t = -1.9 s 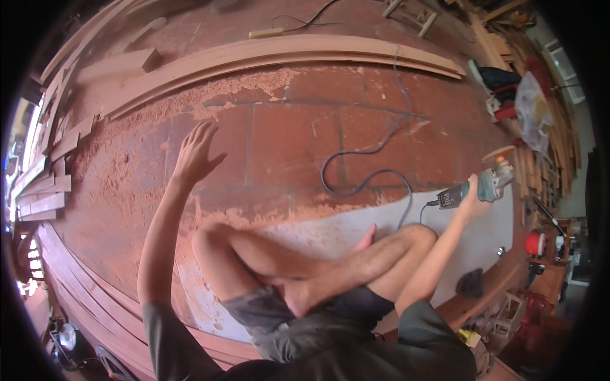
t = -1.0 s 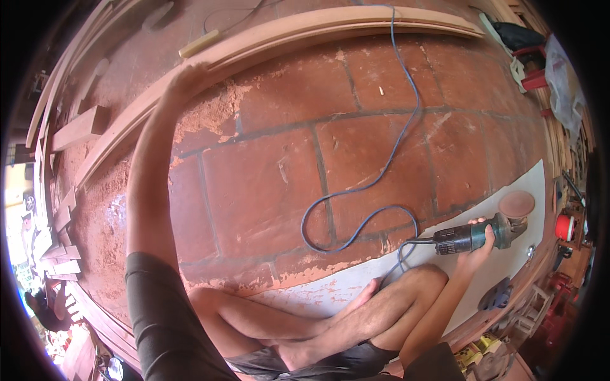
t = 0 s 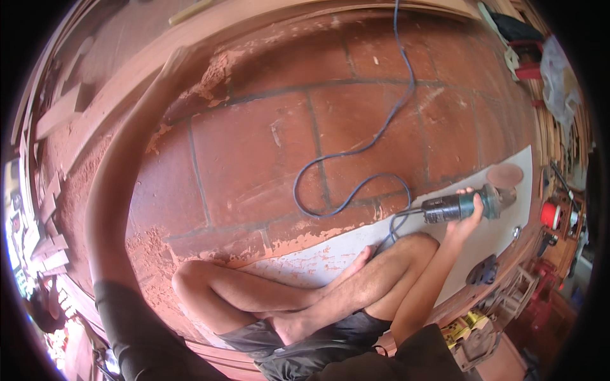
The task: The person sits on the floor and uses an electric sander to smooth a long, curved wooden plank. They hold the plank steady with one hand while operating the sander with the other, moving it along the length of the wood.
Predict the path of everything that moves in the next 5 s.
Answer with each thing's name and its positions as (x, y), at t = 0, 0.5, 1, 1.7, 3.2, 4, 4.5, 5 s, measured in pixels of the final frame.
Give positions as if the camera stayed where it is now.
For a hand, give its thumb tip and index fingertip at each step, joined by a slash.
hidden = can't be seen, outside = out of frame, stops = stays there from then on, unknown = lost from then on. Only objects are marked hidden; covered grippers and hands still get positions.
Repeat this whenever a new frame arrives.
teal electric sander with orange disc: (471, 204) (475, 211) (469, 199) (471, 203) (472, 199) (484, 215) (486, 224) (487, 246)
long wooden plank: (205, 50) (203, 115) (193, 132) (219, 155) (183, 205) (220, 176) stops
blue power cord: (338, 154) (338, 154) (338, 154) (338, 154) (338, 154) (338, 154) (346, 165) (444, 185)
left hand: (200, 62)/(201, 55) (133, 212)/(130, 200) (206, 151)/(181, 128) (213, 171)/(221, 149) (200, 214)/(186, 181) (203, 209)/(187, 187) (306, 191)/(302, 179) (519, 122)/(511, 114)
right hand: (476, 194)/(470, 187) (481, 199)/(479, 193) (477, 188)/(473, 183) (477, 191)/(476, 187) (491, 188)/(482, 176) (500, 216)/(491, 204) (503, 228)/(496, 213) (502, 252)/(499, 237)

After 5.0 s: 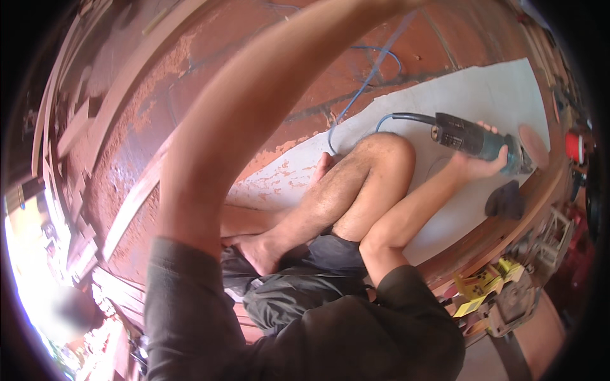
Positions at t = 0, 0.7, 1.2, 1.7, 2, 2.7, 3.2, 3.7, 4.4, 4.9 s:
teal electric sander with orange disc: (484, 145) (496, 145) (489, 82) hidden (521, 76) (398, 112) (389, 119) (395, 71) (382, 69) (365, 73)
long wooden plank: (152, 176) (216, 99) (200, 141) (182, 161) (186, 159) (201, 136) stops
blue power cord: (376, 65) (399, 44) stops
left hand: outside (257, 91)/(238, 70) (257, 123)/(241, 100) (244, 124)/(228, 106) (243, 126)/(229, 108) (386, 162)/(362, 142) (383, 174)/(358, 151) (228, 123)/(207, 114) (222, 126)/(205, 114) (223, 128)/(205, 115)
right hand: (507, 149)/(497, 131) (504, 132)/(507, 130) (462, 81)/(489, 74) unknown

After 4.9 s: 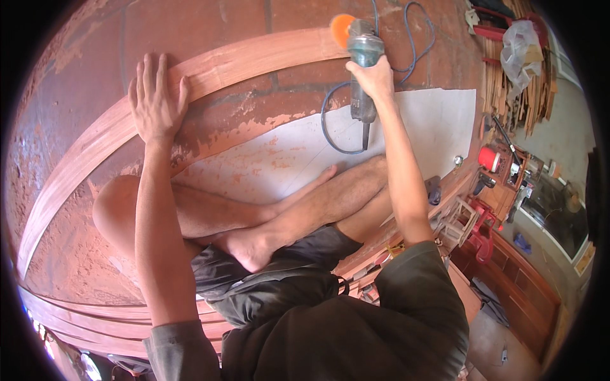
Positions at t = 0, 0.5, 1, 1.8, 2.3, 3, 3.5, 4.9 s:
teal electric sander with orange disc: (364, 62) (359, 56) (370, 58) (367, 67) (379, 71) (373, 68) (369, 60) (316, 64)
right hand: (350, 64)/(370, 58) (344, 61)/(362, 52) (352, 61)/(364, 60) (349, 70)/(365, 67) (360, 73)/(377, 70) (355, 69)/(370, 68) (352, 63)/(364, 63) (298, 73)/(331, 60)

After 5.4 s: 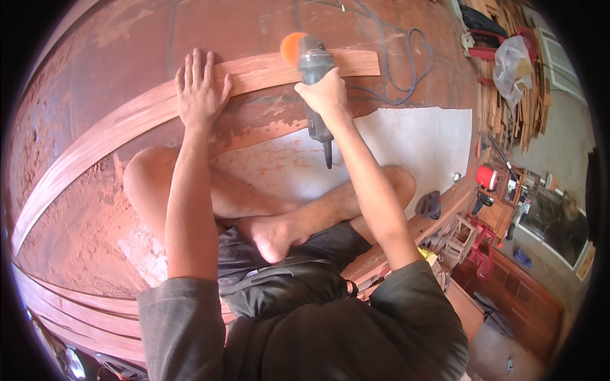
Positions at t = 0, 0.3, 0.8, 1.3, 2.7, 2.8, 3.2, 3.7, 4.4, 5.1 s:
teal electric sander with orange disc: (316, 74) (346, 67) (339, 79) (324, 90) (363, 95) (377, 91) (367, 87) (377, 84) (372, 81) (319, 86)
right hand: (303, 87)/(326, 79) (329, 70)/(342, 74) (322, 87)/(347, 82) (311, 105)/(337, 95) (351, 102)/(374, 98) (360, 96)/(382, 95) (351, 91)/(370, 90) (360, 89)/(376, 90) (359, 87)/(373, 89) (307, 100)/(331, 86)

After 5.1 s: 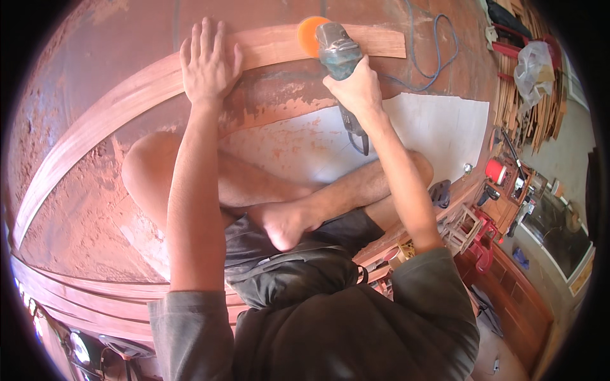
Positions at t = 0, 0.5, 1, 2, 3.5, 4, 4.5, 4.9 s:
teal electric sander with orange disc: (343, 65) (345, 57) (367, 59) (292, 55) (313, 64) (323, 61) (344, 64) (318, 68)
left hand: (235, 44)/(221, 22) (234, 45)/(227, 20) (148, 91)/(127, 47) (144, 106)/(122, 69) (149, 98)/(126, 63) unknown
right hand: (329, 78)/(355, 65) (329, 69)/(353, 61) (350, 64)/(375, 61) (281, 71)/(315, 47) (296, 79)/(334, 56) (308, 77)/(342, 56) (329, 78)/(362, 65) (308, 88)/(335, 70)

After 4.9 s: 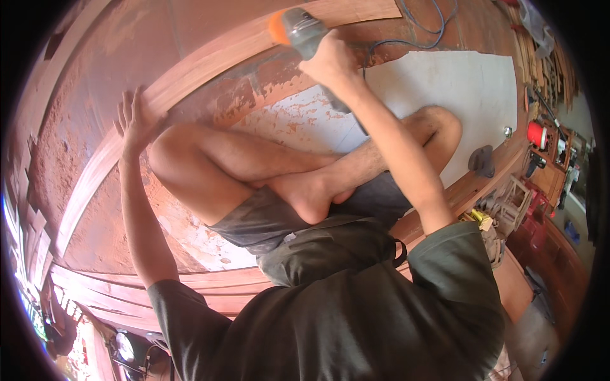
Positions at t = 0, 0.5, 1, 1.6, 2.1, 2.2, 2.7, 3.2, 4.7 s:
teal electric sander with orange disc: (313, 44) (338, 27) (362, 28) (378, 44) (410, 57) (405, 55) (379, 17) (367, 12) (317, 15)
long wooden plank: (186, 76) (186, 76) (186, 76) (152, 104) (160, 91) (177, 81) (197, 84) stops
right hand: (309, 64)/(330, 42) (329, 44)/(347, 35) (350, 38)/(363, 34) (371, 34)/(362, 40) (415, 48)/(397, 47) (407, 42)/(395, 45) (367, 24)/(386, 13) (354, 22)/(379, 11) (302, 30)/(330, 12)

